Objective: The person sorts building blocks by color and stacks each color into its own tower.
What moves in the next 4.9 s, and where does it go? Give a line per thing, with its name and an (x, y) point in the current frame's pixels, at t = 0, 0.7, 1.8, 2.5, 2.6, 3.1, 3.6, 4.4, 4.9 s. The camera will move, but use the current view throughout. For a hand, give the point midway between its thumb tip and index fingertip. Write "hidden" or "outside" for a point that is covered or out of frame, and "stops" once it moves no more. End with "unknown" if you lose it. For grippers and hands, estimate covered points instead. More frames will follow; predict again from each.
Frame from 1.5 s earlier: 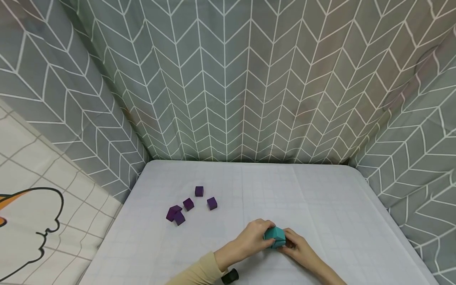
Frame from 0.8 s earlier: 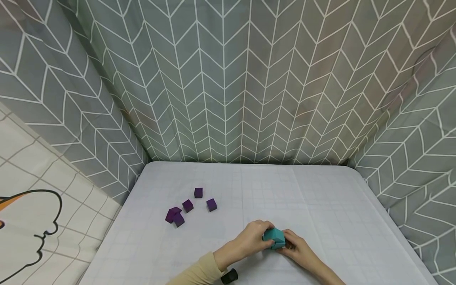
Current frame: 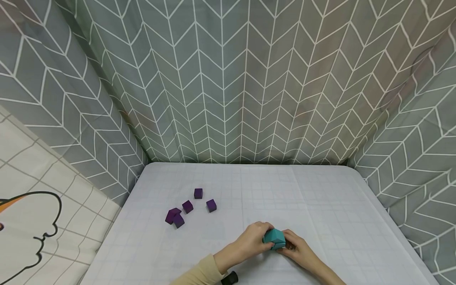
purple cube: (198, 193) (198, 193) (198, 193) (198, 193) (198, 193) (198, 194) (197, 190) (184, 177) (210, 227)
left hand: (274, 241) (275, 240) (200, 174) (194, 192) (194, 194) (196, 197) (195, 194) (181, 182) (207, 231)
right hand: (276, 246) (277, 248) (220, 175) (200, 192) (199, 192) (199, 199) (197, 195) (182, 179) (208, 230)

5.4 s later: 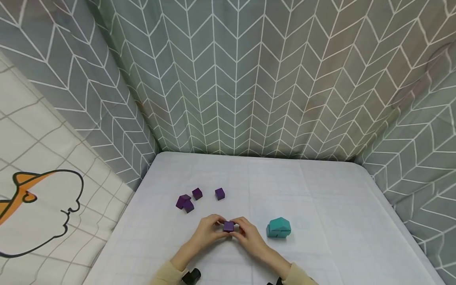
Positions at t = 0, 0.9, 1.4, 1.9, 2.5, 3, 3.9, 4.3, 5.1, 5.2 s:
purple cube: (220, 193) (220, 193) (220, 193) (220, 193) (220, 193) (220, 193) (220, 193) (212, 189) (220, 218) (221, 220)
left hand: (226, 231) (230, 234) (230, 234) (229, 229) (228, 204) (220, 184) (218, 197) (210, 193) (219, 223) (220, 225)

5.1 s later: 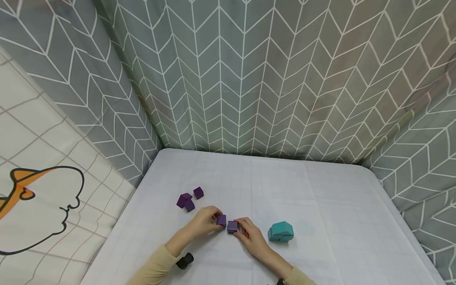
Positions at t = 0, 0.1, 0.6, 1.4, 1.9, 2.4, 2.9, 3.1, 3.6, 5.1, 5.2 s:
purple cube: (199, 192) (199, 192) (199, 192) (199, 192) (199, 192) (199, 192) (198, 193) (198, 192) (198, 192) (232, 219) (233, 222)
left hand: (221, 225) (222, 227) (223, 229) (222, 223) (207, 191) (199, 194) (198, 195) (199, 194) (198, 194) (236, 225) (235, 227)

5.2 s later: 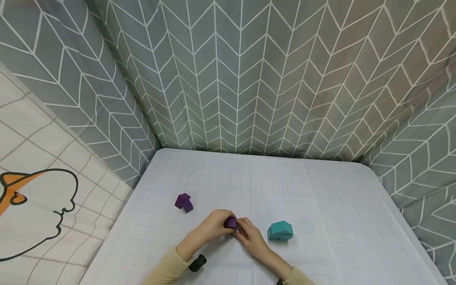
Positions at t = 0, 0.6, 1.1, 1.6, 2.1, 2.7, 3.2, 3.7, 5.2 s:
left hand: (234, 228) (234, 230) (234, 230) (236, 229) (235, 217) (202, 191) (186, 204) stops

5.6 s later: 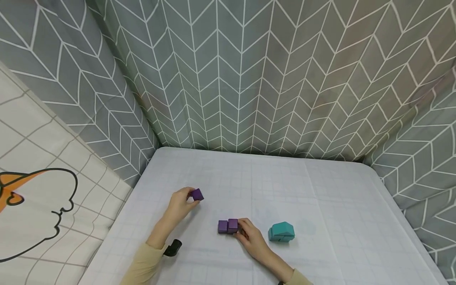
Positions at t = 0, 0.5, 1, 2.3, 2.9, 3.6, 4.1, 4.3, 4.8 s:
purple cube: (197, 195) (215, 208) (222, 223) stops
left hand: (195, 199) (213, 212) (219, 226) (221, 229) (214, 225) (186, 194) (182, 196) stops

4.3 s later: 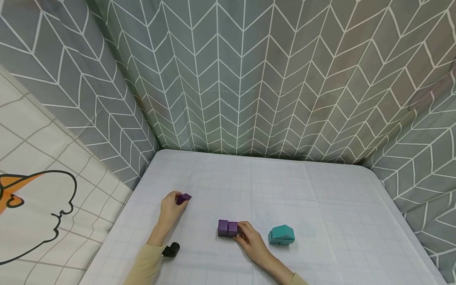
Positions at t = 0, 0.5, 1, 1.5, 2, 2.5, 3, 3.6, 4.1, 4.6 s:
purple triangular block: (184, 199) (183, 199) (184, 199) (195, 188) (216, 196) (228, 222) (229, 225) stops
left hand: (181, 199) (181, 200) (182, 200) (193, 190) (215, 199) (227, 225) (228, 228) (228, 228) (229, 225) (231, 219)

